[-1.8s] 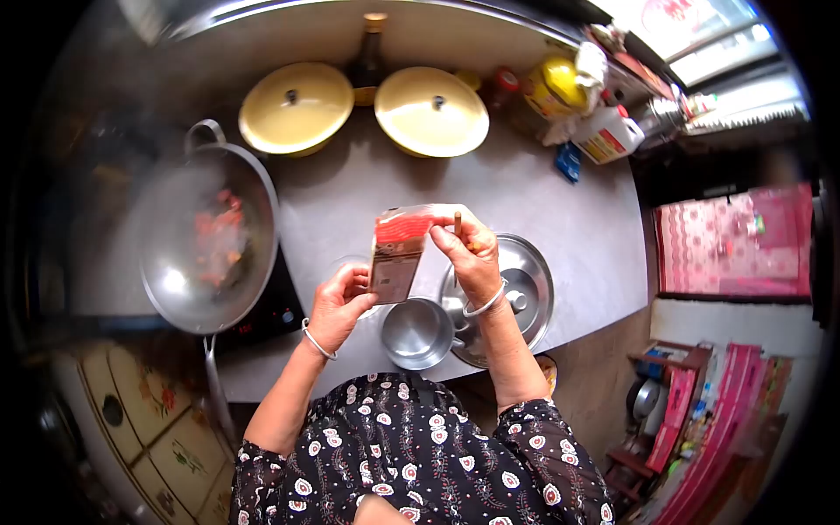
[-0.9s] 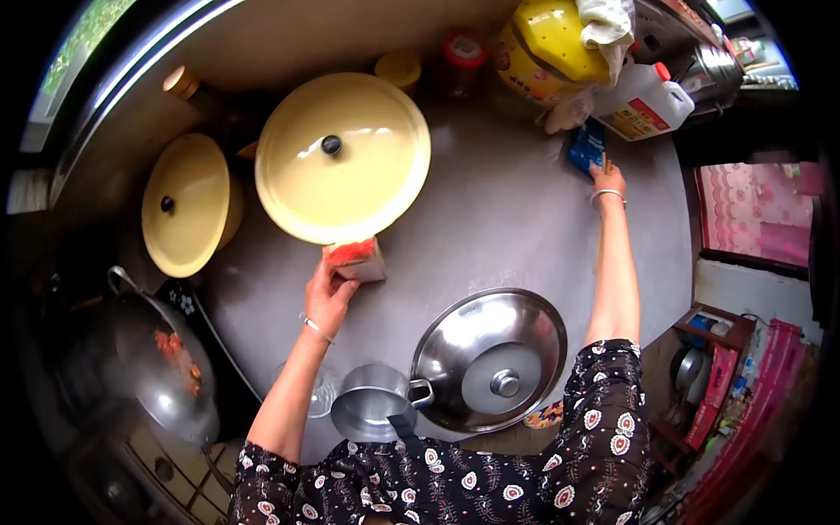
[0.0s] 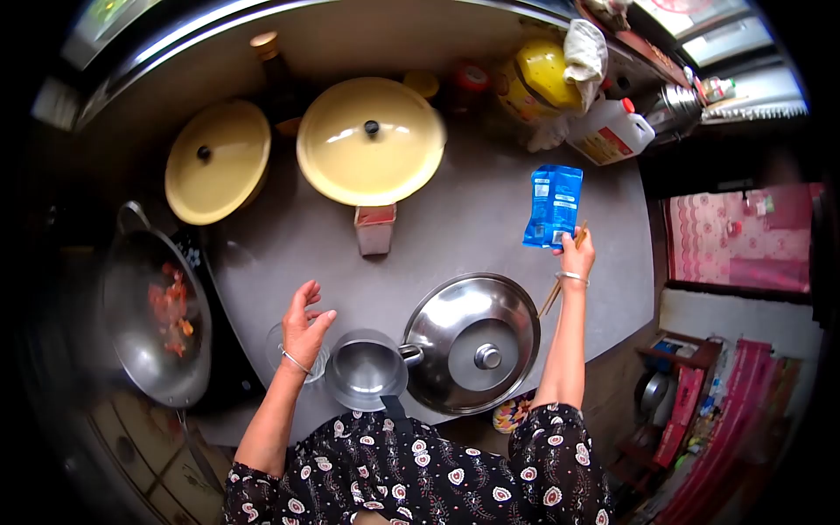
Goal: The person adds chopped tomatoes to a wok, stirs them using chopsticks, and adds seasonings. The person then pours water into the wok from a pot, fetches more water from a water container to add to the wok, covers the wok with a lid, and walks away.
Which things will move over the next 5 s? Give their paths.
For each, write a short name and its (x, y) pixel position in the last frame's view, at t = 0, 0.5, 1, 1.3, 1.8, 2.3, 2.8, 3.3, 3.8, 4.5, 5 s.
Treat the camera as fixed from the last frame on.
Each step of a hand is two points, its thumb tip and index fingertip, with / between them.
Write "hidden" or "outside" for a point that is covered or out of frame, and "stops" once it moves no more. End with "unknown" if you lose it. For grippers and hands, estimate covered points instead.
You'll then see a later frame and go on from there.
blue seasoning bag: (553, 206) (201, 320) (113, 388) (107, 388) (112, 369) (111, 363) (120, 358) (165, 424) (223, 325) (205, 333) (205, 333)
pair of wooden chopsticks: (559, 280) (291, 319) (129, 353) (122, 360) (128, 336) (132, 332) (146, 327) (263, 438) (320, 392) (145, 328) (148, 392)
left hand: (334, 315)/(315, 283) (294, 408)/(272, 383) (266, 431)/(242, 411) (250, 441)/(228, 421) (248, 441)/(226, 421) (245, 444)/(225, 423) (240, 448)/(219, 428) (207, 422)/(201, 406) (256, 330)/(254, 323) (259, 406)/(252, 392) (239, 460)/(233, 447)
right hand: (565, 232)/(570, 227) (280, 320)/(272, 316) (138, 354)/(122, 354) (129, 360)/(114, 359) (137, 340)/(125, 337) (138, 336)/(126, 331) (152, 332)/(143, 327) (235, 405)/(236, 388) (338, 381)/(333, 366) (154, 331)/(146, 324) (153, 397)/(149, 394)

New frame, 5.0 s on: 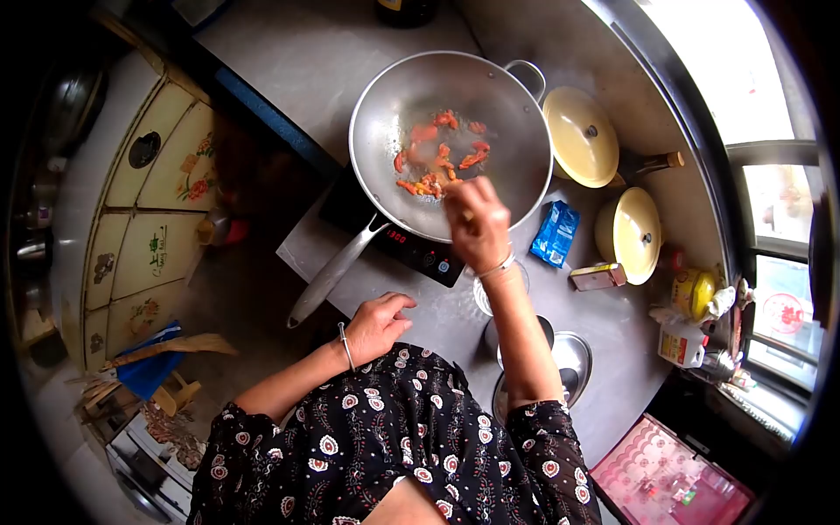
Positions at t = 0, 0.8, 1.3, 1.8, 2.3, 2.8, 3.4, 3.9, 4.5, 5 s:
pair of wooden chopsticks: (458, 190) (511, 178) (506, 197) (488, 190) (441, 196) (442, 180) (424, 185) (476, 165) (462, 198) (455, 196)
left hand: (405, 322)/(413, 306) (335, 290)/(332, 257) (334, 283)/(338, 250) stops
right hand: (453, 199)/(457, 193) (517, 189)/(516, 182) (521, 211)/(518, 205) (498, 201)/(496, 193) (458, 204)/(456, 196) (459, 184)/(457, 179) (437, 193)/(435, 185) (464, 165)/(465, 154) (485, 198)/(482, 193) (472, 206)/(470, 197)

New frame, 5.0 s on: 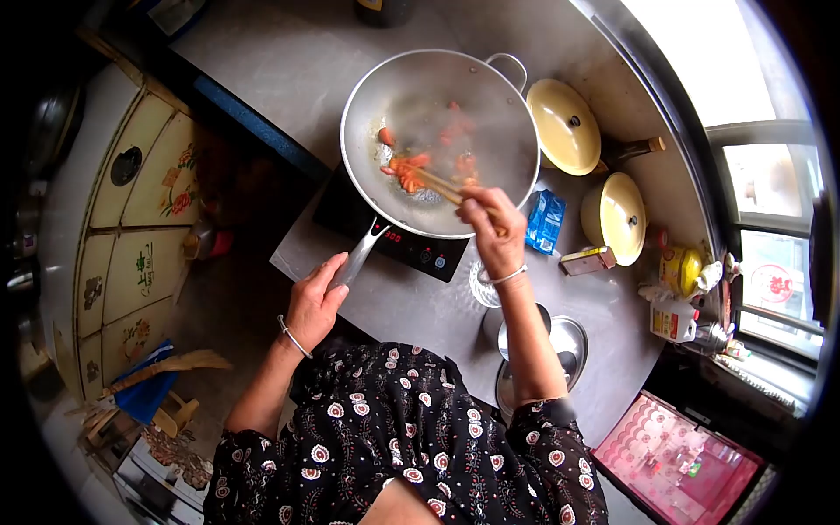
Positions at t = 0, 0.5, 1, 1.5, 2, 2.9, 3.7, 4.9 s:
pair of wooden chopsticks: (453, 193) (455, 170) (501, 175) (519, 185) (471, 232) (522, 196) (476, 193) (551, 189)
small steel pot with handle: (512, 329) (512, 329) (512, 329) (512, 329) (512, 329) (477, 348) (482, 341) (486, 274)
left hand: (343, 288)/(344, 256) (342, 288)/(344, 256) (342, 289)/(344, 256) (354, 288)/(356, 257) (481, 389)/(498, 371) (463, 352)/(467, 346) (454, 363)/(454, 358) (460, 320)/(454, 313)
right hand: (470, 201)/(468, 193) (471, 179)/(468, 171) (509, 184)/(507, 176) (524, 195)/(524, 186) (465, 243)/(472, 231) (522, 207)/(528, 197) (485, 204)/(485, 192) (591, 215)/(583, 200)

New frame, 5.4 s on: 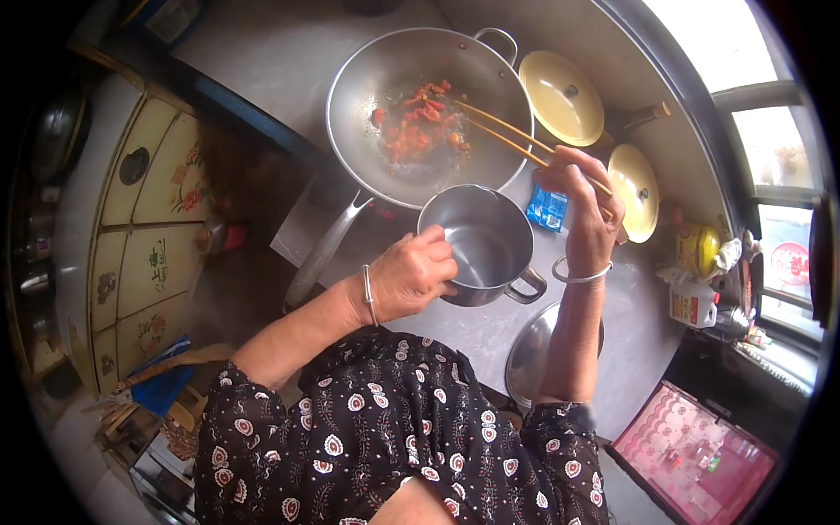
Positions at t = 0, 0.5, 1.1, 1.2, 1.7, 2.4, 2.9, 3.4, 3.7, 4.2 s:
pair of wooden chopsticks: (528, 146) (515, 139) (456, 137) (441, 149) (450, 132) (467, 127) (467, 173) (504, 221) (523, 230) (527, 239)
small steel pot with handle: (474, 244) (464, 254) (433, 282) (429, 287) (421, 291) (419, 294) (411, 295) stops
left hand: (448, 291)/(437, 281) (437, 305)/(426, 295) (407, 328)/(399, 325) (405, 331)/(398, 329) (399, 331)/(395, 327) (389, 326)/(387, 324) (376, 319)/(375, 314) (403, 359)/(403, 348) (424, 349)/(429, 334) (424, 346)/(428, 328)
right hand: (572, 166)/(562, 152) (538, 151)/(533, 142) (461, 140)/(457, 131) (446, 153)/(441, 144) (452, 125)/(450, 118) (476, 127)/(473, 122) (485, 178)/(482, 171) (547, 236)/(536, 223) (569, 252)/(557, 237) (575, 260)/(562, 245)

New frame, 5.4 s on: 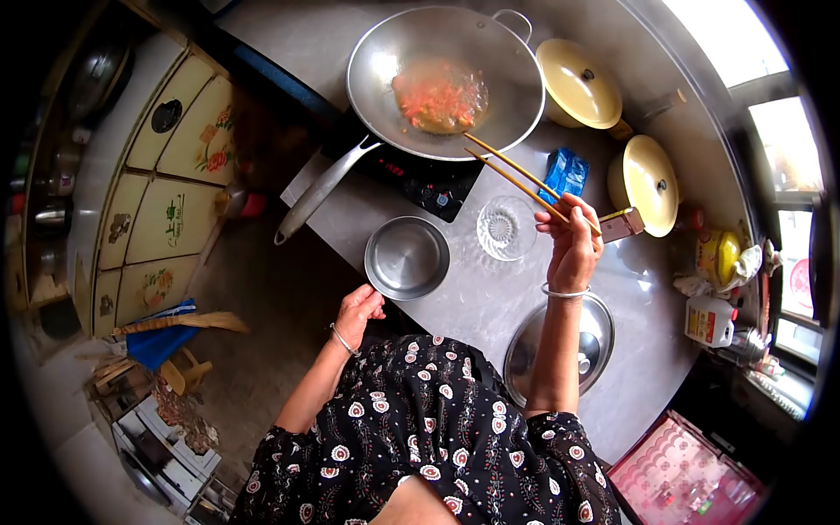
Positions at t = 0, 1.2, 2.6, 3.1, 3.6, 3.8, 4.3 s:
small steel pot with handle: (407, 257) (342, 97) (336, 71) (335, 64) (336, 59) (338, 55) (338, 49)
left hand: (380, 294)/(384, 298) (289, 113)/(275, 139) (288, 63)/(270, 84) (289, 56)/(271, 78) (293, 52)/(275, 75) (295, 51)/(274, 74) (301, 47)/(277, 66)

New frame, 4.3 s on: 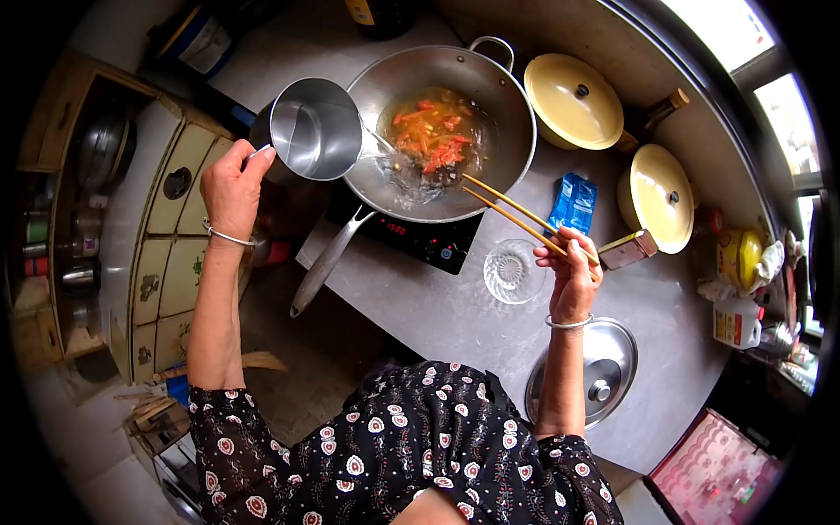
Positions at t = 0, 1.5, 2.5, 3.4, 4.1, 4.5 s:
pair of wooden chopsticks: (526, 219) hidden (537, 250) (513, 261) stops
small steel pot with handle: (311, 131) (306, 86) (294, 122) (379, 156) (525, 430) (477, 505)
left hand: (269, 147)/(253, 169) (287, 131)/(267, 149) (245, 176)/(249, 202) (297, 214)/(299, 236) (464, 442)/(475, 439) (426, 503)/(443, 512)

